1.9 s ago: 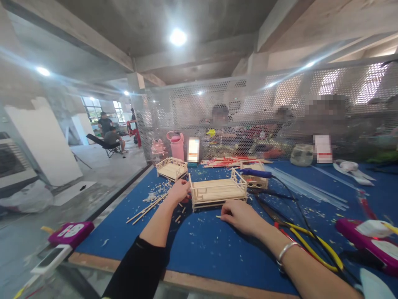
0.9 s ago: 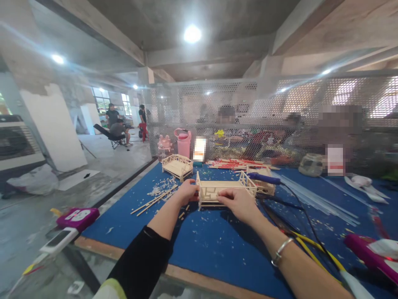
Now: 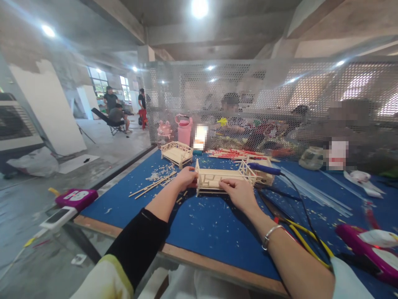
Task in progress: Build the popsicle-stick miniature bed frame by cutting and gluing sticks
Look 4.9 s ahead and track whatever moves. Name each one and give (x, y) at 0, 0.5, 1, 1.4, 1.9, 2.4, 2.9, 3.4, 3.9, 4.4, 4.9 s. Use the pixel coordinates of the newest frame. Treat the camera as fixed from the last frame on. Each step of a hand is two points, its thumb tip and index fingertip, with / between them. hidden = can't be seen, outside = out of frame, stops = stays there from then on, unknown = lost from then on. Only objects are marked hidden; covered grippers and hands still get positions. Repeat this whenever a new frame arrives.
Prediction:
short wooden stick piece: (221, 181) (219, 187) (255, 226) (255, 226) (255, 226) (255, 226) (255, 226) (255, 226) (255, 226) (255, 226) hidden
long wooden stick: (151, 189) (151, 189) (159, 183) (165, 179) (164, 166) (164, 164) (220, 212) (220, 212) (223, 250) (237, 191) (187, 197)
blue-handled cutting pliers: (277, 192) (277, 192) (277, 192) (277, 192) (277, 192) (277, 192) (277, 192) (277, 192) (281, 193) (270, 187) (225, 160)
red and yellow handled scissors: (295, 229) (295, 229) (295, 229) (295, 229) (290, 230) (301, 235) stops
left hand: (201, 177)/(199, 170) (201, 177)/(199, 170) (178, 176)/(179, 173) (159, 182)/(158, 185) (162, 174)/(163, 171) (165, 171)/(165, 173) (211, 211)/(202, 214) (211, 211)/(205, 215) (211, 223)/(197, 235) (235, 199)/(239, 192) (187, 174)/(190, 170)
right hand: (220, 182)/(217, 185) (218, 190)/(219, 195) (222, 188)/(238, 192) (227, 184)/(226, 185) (305, 234)/(288, 223) (275, 236)/(260, 220) (238, 212)/(231, 203) (278, 201)/(274, 204) (285, 196)/(287, 200) (291, 206)/(290, 212) (239, 167)/(240, 176)

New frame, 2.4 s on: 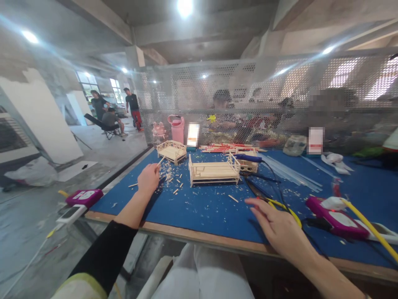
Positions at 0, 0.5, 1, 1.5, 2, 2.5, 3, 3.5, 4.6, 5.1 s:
long wooden stick: (160, 162) (207, 195) (209, 196) (208, 222) (214, 175) (179, 185) (188, 195) (160, 175) (198, 184) (193, 178)
blue-handled cutting pliers: (259, 177) (259, 177) (259, 177) (260, 178) (242, 170) (210, 153) (197, 149) (241, 132) hidden hidden
left hand: (161, 168)/(162, 170) (202, 197)/(196, 201) (203, 198)/(199, 203) (202, 206)/(192, 217) (218, 184)/(223, 178) (179, 168)/(183, 165) (181, 171)/(186, 168) (166, 168)/(170, 175) (198, 188)/(195, 190) (194, 180)/(189, 181)
right hand: (253, 211)/(243, 200) (225, 196)/(220, 190) (260, 185)/(258, 188) (264, 180)/(267, 183) (256, 183)/(260, 189) (219, 157)/(222, 165) (205, 157)/(209, 165) (245, 149)/(247, 158) unknown

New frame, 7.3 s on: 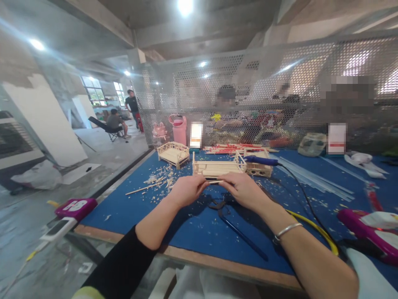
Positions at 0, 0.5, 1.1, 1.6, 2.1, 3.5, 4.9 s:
short wooden stick piece: (216, 182) hidden hidden hidden hidden hidden (226, 208)
long wooden stick: (205, 182) (201, 202) (201, 200) (197, 196) (203, 195) (199, 196) (220, 191)
blue-handled cutting pliers: (233, 219) (233, 219) (231, 217) (231, 212) (238, 205) (243, 203) (238, 199)
left hand: (208, 183)/(203, 188) (210, 187)/(212, 190) (212, 189)/(213, 193) (207, 187)/(209, 191) (212, 185)/(214, 190) (212, 180)/(213, 187) (221, 191)/(224, 203)
right hand: (221, 182)/(220, 181) (223, 184)/(232, 194) (223, 215)/(228, 198) (237, 221)/(238, 207) (240, 204)/(239, 208) (248, 212)/(239, 212) (243, 210)/(233, 204)

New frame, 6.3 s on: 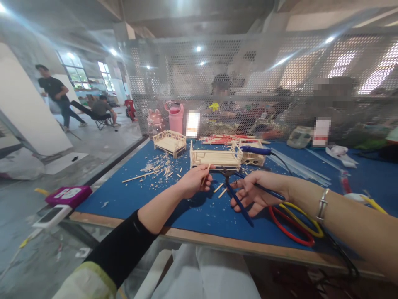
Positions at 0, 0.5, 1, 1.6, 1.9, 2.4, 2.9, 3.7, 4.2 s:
long wooden stick: (206, 174) (214, 171) (219, 169) (215, 167) (214, 168) hidden hidden hidden hidden
blue-handled cutting pliers: (238, 188) (236, 183) (235, 181) (229, 179) (230, 175) (235, 189) (260, 169) (261, 173) (261, 173)
left hand: (210, 172)/(215, 170) (217, 173)/(218, 176) (219, 174)/(219, 182) (215, 173)/(213, 187) (214, 169)/(210, 184) (209, 175)/(208, 181) (228, 202)/(225, 197) (176, 142)/(173, 138) (182, 145)/(182, 144)
right hand: (247, 193)/(232, 190) (242, 197)/(228, 186) (243, 195)/(226, 180) (237, 184)/(230, 174) (238, 188)/(228, 180) (247, 191)/(227, 186) (254, 169)/(261, 175) (226, 163)/(229, 167) (218, 183)/(215, 186)

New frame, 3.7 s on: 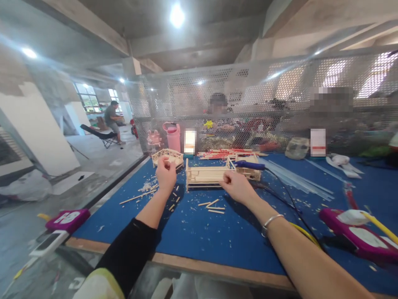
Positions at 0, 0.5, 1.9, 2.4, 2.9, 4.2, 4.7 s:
red and yellow handled scissors: (294, 230) (294, 230) (294, 230) (290, 241) (250, 221) (286, 234) (279, 233)
left hand: (173, 161)/(170, 157) (179, 164)/(179, 163) (213, 180)/(212, 186) (218, 190)/(220, 195) (225, 198)/(226, 204) (225, 212)/(226, 218) (221, 207)/(220, 215)
right hand: (221, 181)/(225, 184) (215, 201)/(213, 204) (258, 207)/(264, 210) (289, 251)/(267, 223) (256, 228)/(234, 203) (271, 228)/(285, 241) (275, 220)/(293, 241)

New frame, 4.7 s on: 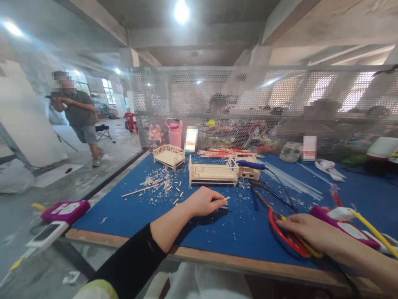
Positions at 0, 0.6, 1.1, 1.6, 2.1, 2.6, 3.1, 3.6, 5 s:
red and yellow handled scissors: (282, 225) (292, 224) (292, 224) (292, 224) (277, 222) (288, 228) (251, 208) (246, 209) (246, 207)
left hand: (226, 202)/(224, 210) (219, 188)/(216, 192) (225, 189)/(218, 197) (227, 195)/(223, 197) (221, 193)/(220, 197) (220, 186)/(216, 189) (225, 186)/(219, 190) (226, 193)/(225, 192) (228, 195)/(230, 197)
right hand: (275, 215)/(292, 234) (212, 180)/(213, 184) (220, 193)/(222, 198) (225, 191)/(226, 188) (265, 216)/(271, 217) (283, 233)/(273, 218) (242, 209)/(234, 198) (231, 207)/(232, 205) (232, 212)/(232, 195)

